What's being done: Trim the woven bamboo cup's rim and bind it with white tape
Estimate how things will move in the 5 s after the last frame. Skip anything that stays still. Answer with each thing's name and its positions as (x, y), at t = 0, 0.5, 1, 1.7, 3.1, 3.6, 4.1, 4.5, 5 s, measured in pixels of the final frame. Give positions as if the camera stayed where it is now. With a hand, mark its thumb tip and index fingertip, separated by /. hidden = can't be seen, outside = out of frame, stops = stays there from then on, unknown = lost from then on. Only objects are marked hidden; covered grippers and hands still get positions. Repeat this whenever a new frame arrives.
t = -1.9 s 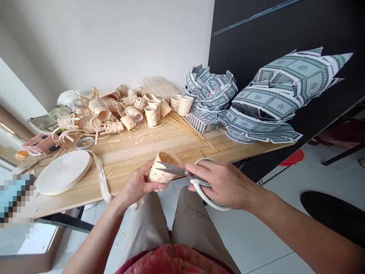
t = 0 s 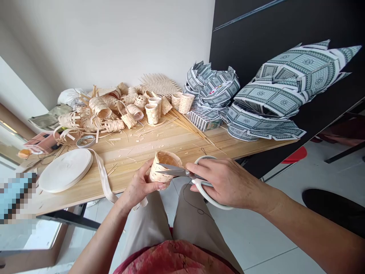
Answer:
woven bamboo cup: (165, 167) (165, 167) (167, 168) (151, 160) (149, 157) (156, 159) (154, 163) (158, 160) (153, 153)
white-handled scissors: (194, 176) (191, 175) (192, 175) (224, 146) (234, 144) stops
needle with dark thread: (189, 203) (189, 203) (189, 203) (189, 203) (189, 203) (189, 203) (189, 203) (189, 203) (187, 186)
left hand: (167, 185)/(164, 164) (168, 183)/(158, 160) (170, 184)/(162, 162) (155, 174)/(149, 154) (151, 167)/(139, 151) (155, 169)/(146, 150) (152, 175)/(143, 154) (159, 179)/(139, 150) (151, 167)/(143, 150)
right hand: (192, 183)/(191, 174) (191, 180)/(190, 171) (192, 178)/(188, 171) (222, 145)/(220, 142) unknown

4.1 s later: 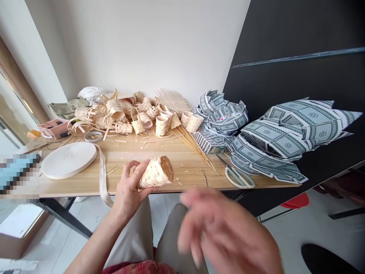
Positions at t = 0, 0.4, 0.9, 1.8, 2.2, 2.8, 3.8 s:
woven bamboo cup: (156, 172) (162, 170) (158, 162) (159, 162) (175, 169) (168, 168) (166, 159)
needle with dark thread: (205, 181) (205, 181) (182, 202) (180, 216) stops
left hand: (152, 183)/(148, 161) (159, 188)/(146, 156) (154, 175)/(149, 156) (158, 178)/(147, 160) (155, 180)/(148, 157) (162, 169)/(158, 154) (147, 162)/(149, 169)

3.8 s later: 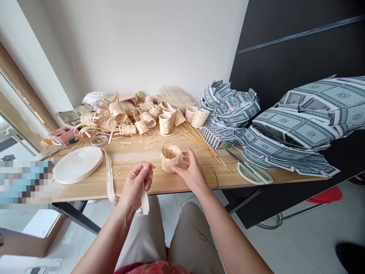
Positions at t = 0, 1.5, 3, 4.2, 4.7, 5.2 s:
white cloth tape strip: (111, 188) (106, 199) (107, 193) (144, 200) stops
left hand: (150, 163)/(153, 170) (155, 190)/(155, 196) (166, 194)/(162, 202) (172, 154)/(169, 156) (175, 152)/(175, 154) (178, 154)/(175, 155)
right hand: (174, 165)/(186, 149) (159, 208)/(160, 204) (165, 201)/(168, 208) (185, 151)/(180, 154) (186, 149)/(178, 152) (183, 148)/(177, 152)

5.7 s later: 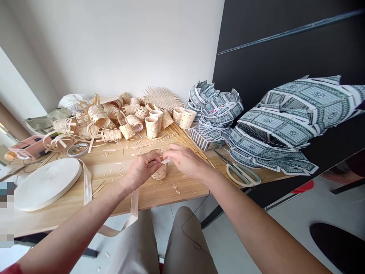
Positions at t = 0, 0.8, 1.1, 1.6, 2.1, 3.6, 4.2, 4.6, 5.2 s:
woven bamboo cup: (159, 169) (159, 169) (155, 170) (157, 170) (156, 168) (157, 167) (154, 160) (155, 160) (157, 171)
white cloth tape strip: (128, 222) (119, 229) (84, 213) (120, 226) (122, 223) (123, 222) (116, 229) (115, 236) (114, 232)
left hand: (160, 163)/(161, 165) (148, 167)/(152, 165) (151, 169)/(155, 169) (158, 167)/(157, 169) (159, 166)/(159, 170) (160, 168)/(157, 169) (155, 173)/(156, 177) (145, 185)/(159, 183) (159, 183)/(158, 185)
right hand: (170, 157)/(164, 162) (156, 165)/(159, 172) (156, 166)/(158, 173) (161, 167)/(158, 170) (161, 165)/(160, 169) (162, 166)/(160, 171) (164, 171)/(162, 175) (180, 185)/(175, 186) (162, 178)/(161, 186)

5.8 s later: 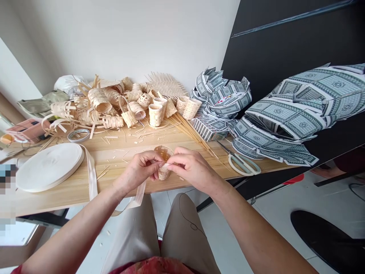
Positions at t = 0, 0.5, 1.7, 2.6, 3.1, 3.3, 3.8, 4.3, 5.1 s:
woven bamboo cup: (163, 162) (163, 162) (163, 159) (158, 156) (162, 170) (161, 173) (163, 174) (153, 171) (160, 172)
white cloth tape strip: (125, 209) (125, 209) (99, 199) (93, 206) (88, 216) (84, 222) (82, 227) (80, 229) (84, 220)
needle with dark thread: (180, 204) (180, 204) hidden (191, 203) outside hidden hidden hidden outside
left hand: (169, 163)/(163, 168) (169, 165)/(162, 167) (161, 160)/(157, 161) (154, 181)/(166, 176) (158, 178)/(156, 177) (158, 182)/(155, 182) (162, 186)/(159, 185) (162, 190)/(165, 190) (159, 194)/(170, 193)

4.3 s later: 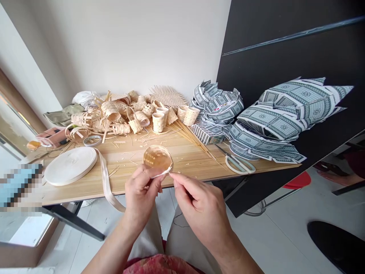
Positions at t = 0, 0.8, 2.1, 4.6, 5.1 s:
woven bamboo cup: (157, 161) (162, 163) (175, 178) (144, 188) (145, 184)
white cloth tape strip: (109, 196) (109, 194) (109, 196) (100, 217) (101, 216)
needle with dark thread: (176, 218) (172, 220) (178, 208) hidden hidden
left hand: (164, 174)/(166, 174) (162, 179)/(170, 178) (176, 193)/(179, 196) (141, 188)/(142, 186) (141, 185)/(142, 182)
right hand: (182, 180)/(167, 176) (179, 184)/(175, 189) (192, 169)/(189, 177) unknown

